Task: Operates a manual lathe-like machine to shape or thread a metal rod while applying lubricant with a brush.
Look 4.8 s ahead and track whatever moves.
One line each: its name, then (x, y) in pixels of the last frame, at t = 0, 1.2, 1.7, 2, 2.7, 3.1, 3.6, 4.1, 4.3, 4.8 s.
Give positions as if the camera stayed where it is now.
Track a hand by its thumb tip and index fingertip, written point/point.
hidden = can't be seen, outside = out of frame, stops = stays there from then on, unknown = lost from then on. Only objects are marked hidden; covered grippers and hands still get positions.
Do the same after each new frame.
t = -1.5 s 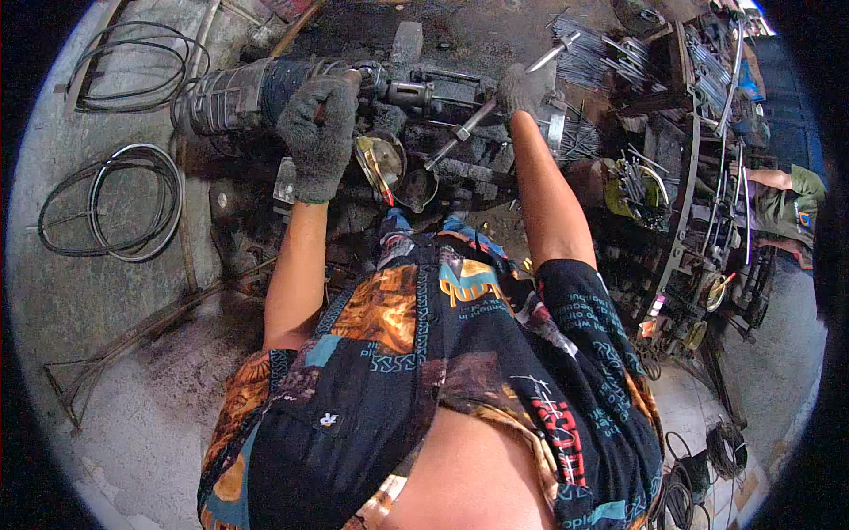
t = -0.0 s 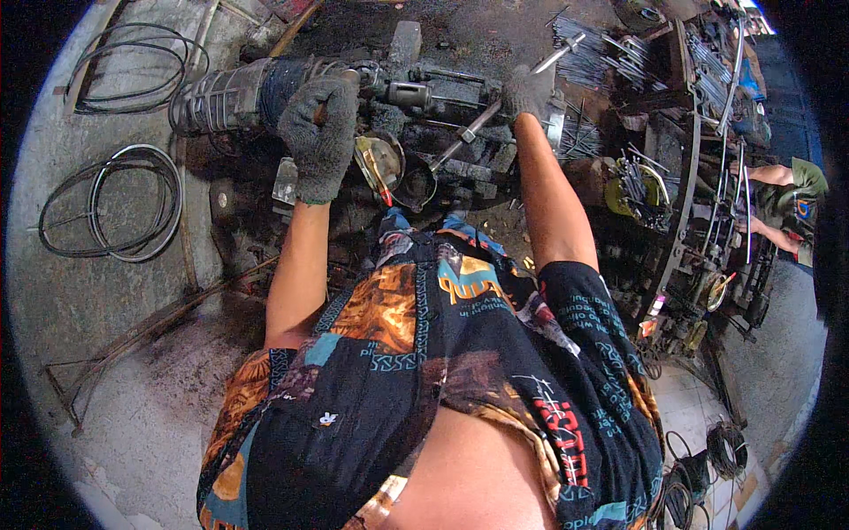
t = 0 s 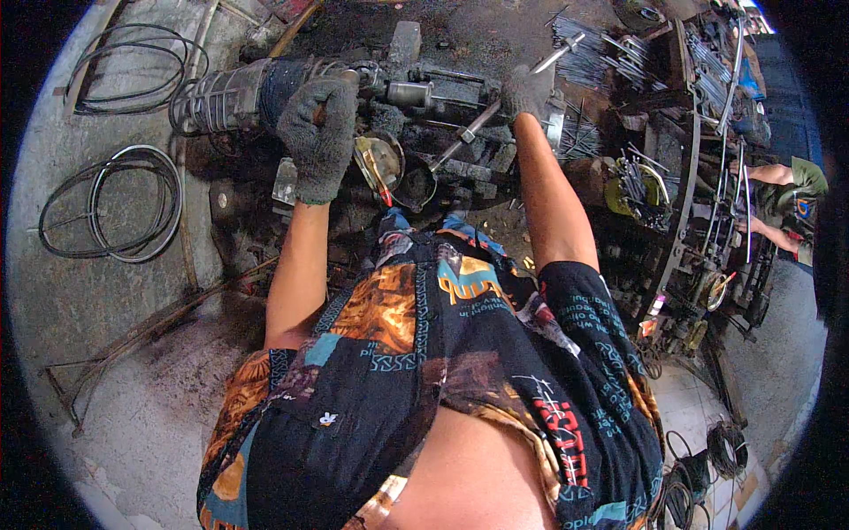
lever with brown wooden knob: (320, 113) (304, 14) (347, 26) (317, 53) outside stops
long steel vise handle: (504, 102) (513, 104) (516, 110) (519, 115) (522, 106) stops
white switch lever: hidden hidden hidden hidden hidden hidden (301, 200) (313, 193) (323, 186) (323, 186)
left hand: (344, 91)/(346, 87) outside outside/(358, 12) (349, 38)/(349, 30) (336, 181)/(327, 175) (339, 215)/(323, 208) (331, 232)/(324, 220) (344, 227)/(333, 225) (348, 212)/(342, 211) (337, 228)/(333, 227)
right hand: (519, 62)/(531, 69) (534, 72)/(545, 69) (539, 66)/(534, 87) (543, 64)/(540, 84) (560, 129)/(562, 125) (551, 178)/(550, 174) (538, 175)/(537, 171) (487, 173)/(490, 162) (432, 143)/(446, 121) (390, 117)/(412, 96)

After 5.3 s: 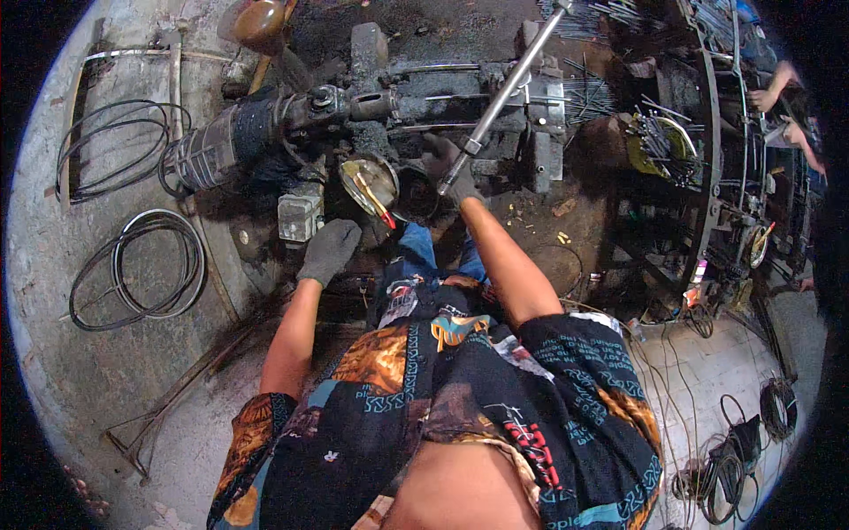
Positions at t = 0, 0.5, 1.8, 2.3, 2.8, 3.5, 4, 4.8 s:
long steel vise handle: (511, 85) (508, 70) (517, 64) (487, 75) (483, 73) (480, 75) (483, 76) (491, 69)
thin metal rod: hidden hidden hidden (606, 117) (528, 100) (454, 96) (426, 99) (467, 100)
left hand: (358, 233)/(353, 228) (478, 155)/(463, 165) (461, 111)/(443, 94) (438, 138)/(423, 136) (431, 131)/(416, 126) (428, 135)/(413, 127) (433, 138)/(415, 127) (438, 134)/(419, 114)
right hand: (421, 160)/(425, 137) (564, 12)/(558, 13) (531, 129)/(523, 128) (640, 115)/(636, 114) (547, 115)/(547, 106) (504, 92)/(498, 75) (507, 107)/(505, 100) (547, 47)/(538, 12)

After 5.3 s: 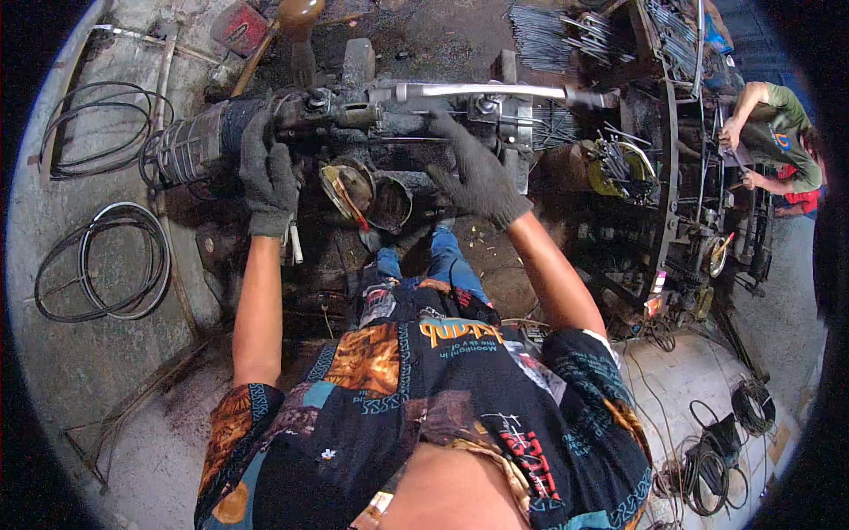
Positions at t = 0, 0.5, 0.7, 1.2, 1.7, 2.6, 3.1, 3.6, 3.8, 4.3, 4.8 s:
lever with brown wooden knob: (300, 16) (300, 16) (300, 16) (300, 16) (300, 16) (317, 39) (323, 30) (322, 26) (313, 20) (297, 26) (300, 30)
long steel vise handle: (488, 90) (501, 109) (504, 101) (495, 98) stops
brush with red-tipped handle: (349, 203) (349, 203) (349, 203) (349, 203) (349, 203) (375, 174) (421, 131) (425, 132) (426, 143) (430, 140) (433, 133)
left hand: (284, 144)/(269, 114) (289, 160)/(274, 135) (296, 148)/(284, 120) (286, 139)/(274, 116) (301, 146)/(288, 123) (309, 116)/(303, 90) (338, 61)/(337, 39) (336, 60)/(337, 49) (331, 58)/(329, 54) (323, 66)/(321, 56) (328, 68)/(323, 60)
right hand: (435, 166)/(444, 120) (505, 119)/(505, 84) (448, 157)/(444, 169) (411, 120)/(414, 142) (432, 187)/(431, 179) (387, 201)/(396, 194) (431, 149)/(435, 156) (432, 157)/(434, 163) (435, 163)/(438, 168) (439, 162)/(442, 165) (437, 168)/(445, 159)

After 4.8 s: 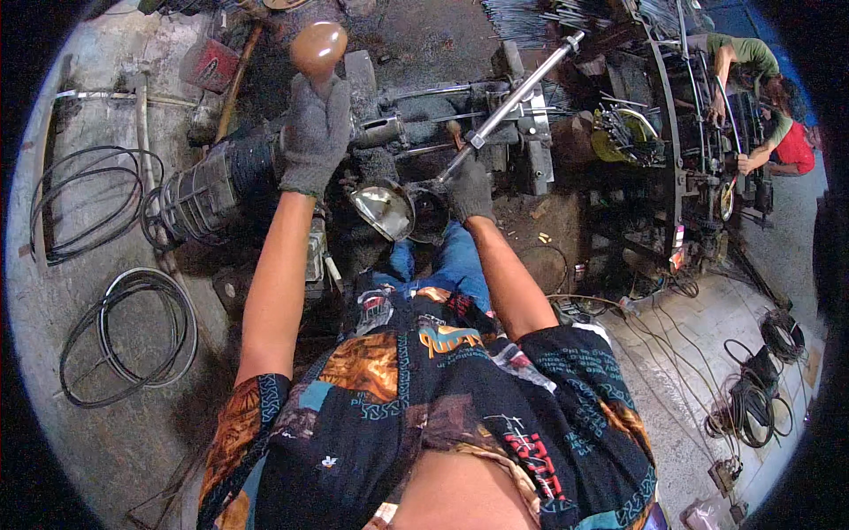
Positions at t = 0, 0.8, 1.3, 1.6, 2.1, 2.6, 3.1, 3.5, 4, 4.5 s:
lever with brown wooden knob: (318, 50) (317, 55) (317, 53) (319, 55) (319, 55) (319, 52) (327, 55) (333, 55) (336, 53) (339, 50)
brush with red-tipped handle: (458, 138) (460, 129) (462, 138) (458, 135) (439, 150) (429, 149) (433, 127) (455, 143) (462, 139) (451, 155)
right hand: (458, 169)/(463, 159) (460, 165)/(464, 153) (463, 176)/(466, 160) (457, 164)/(461, 161) (440, 175)/(444, 161) (432, 166)/(434, 170) (438, 157)/(443, 152) (455, 176)/(460, 163) (462, 169)/(466, 162) (456, 187)/(460, 178)

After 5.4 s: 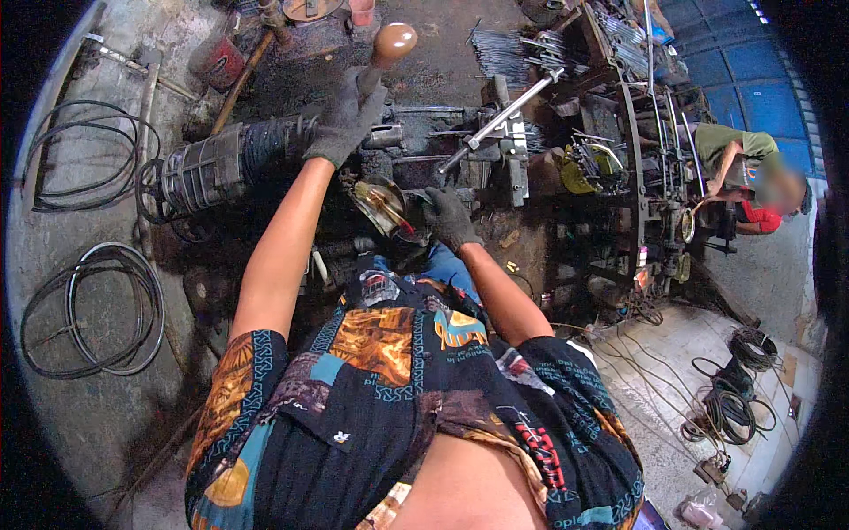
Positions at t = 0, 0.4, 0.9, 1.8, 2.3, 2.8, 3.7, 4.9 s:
lever with brown wooden knob: (393, 45) (376, 53) (343, 49) stops
long steel vise handle: (504, 117) (504, 117) (504, 117) (504, 117) (504, 117) (502, 115) (486, 110) (473, 130)
white switch lever: (321, 266) (321, 266) (321, 266) (316, 268) (311, 266) (326, 248) stops
left hand: (383, 90)/(369, 73) (364, 105)/(345, 88) (316, 219)/(287, 205) (322, 286)/(315, 292) (327, 271)/(320, 275) (347, 283)/(353, 283) (345, 285)/(340, 286) (327, 298)/(321, 292)
right hand: (424, 209)/(426, 194) (452, 203)/(451, 194) (383, 161)/(382, 142) (485, 178)/(481, 171) (520, 147)/(518, 141) (501, 133)/(498, 138) (474, 128)/(473, 127) (463, 120)/(455, 114)

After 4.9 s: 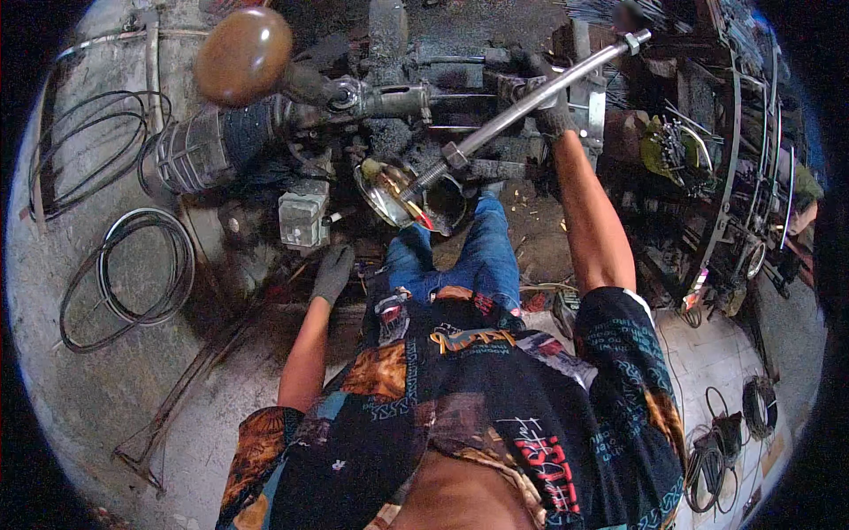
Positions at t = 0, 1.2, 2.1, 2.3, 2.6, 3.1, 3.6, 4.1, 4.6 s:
lever with brown wooden knob: (245, 57) (245, 57) (245, 57) (339, 1) (322, 28) (355, 25) (322, 18) (328, 32) (307, 32)
long steel vise handle: (531, 102) (535, 89) (538, 106) (548, 105) (535, 99) (555, 104) (541, 99) (534, 100) (531, 102)
left hand: (349, 253)/(346, 244) (353, 228)/(352, 223) (245, 61)/(241, 8) (318, 10)/outside (352, 18)/outside (411, 3)/outside outside (360, 2)/outside (335, 7)/outside
right hand: (528, 70)/(520, 59) (542, 88)/(544, 81) (577, 117)/(578, 102) (567, 79)/(585, 60) (553, 58)/(592, 48) (562, 67)/(606, 52) (551, 67)/(564, 83) (543, 68)/(550, 81) (548, 69)/(582, 66)

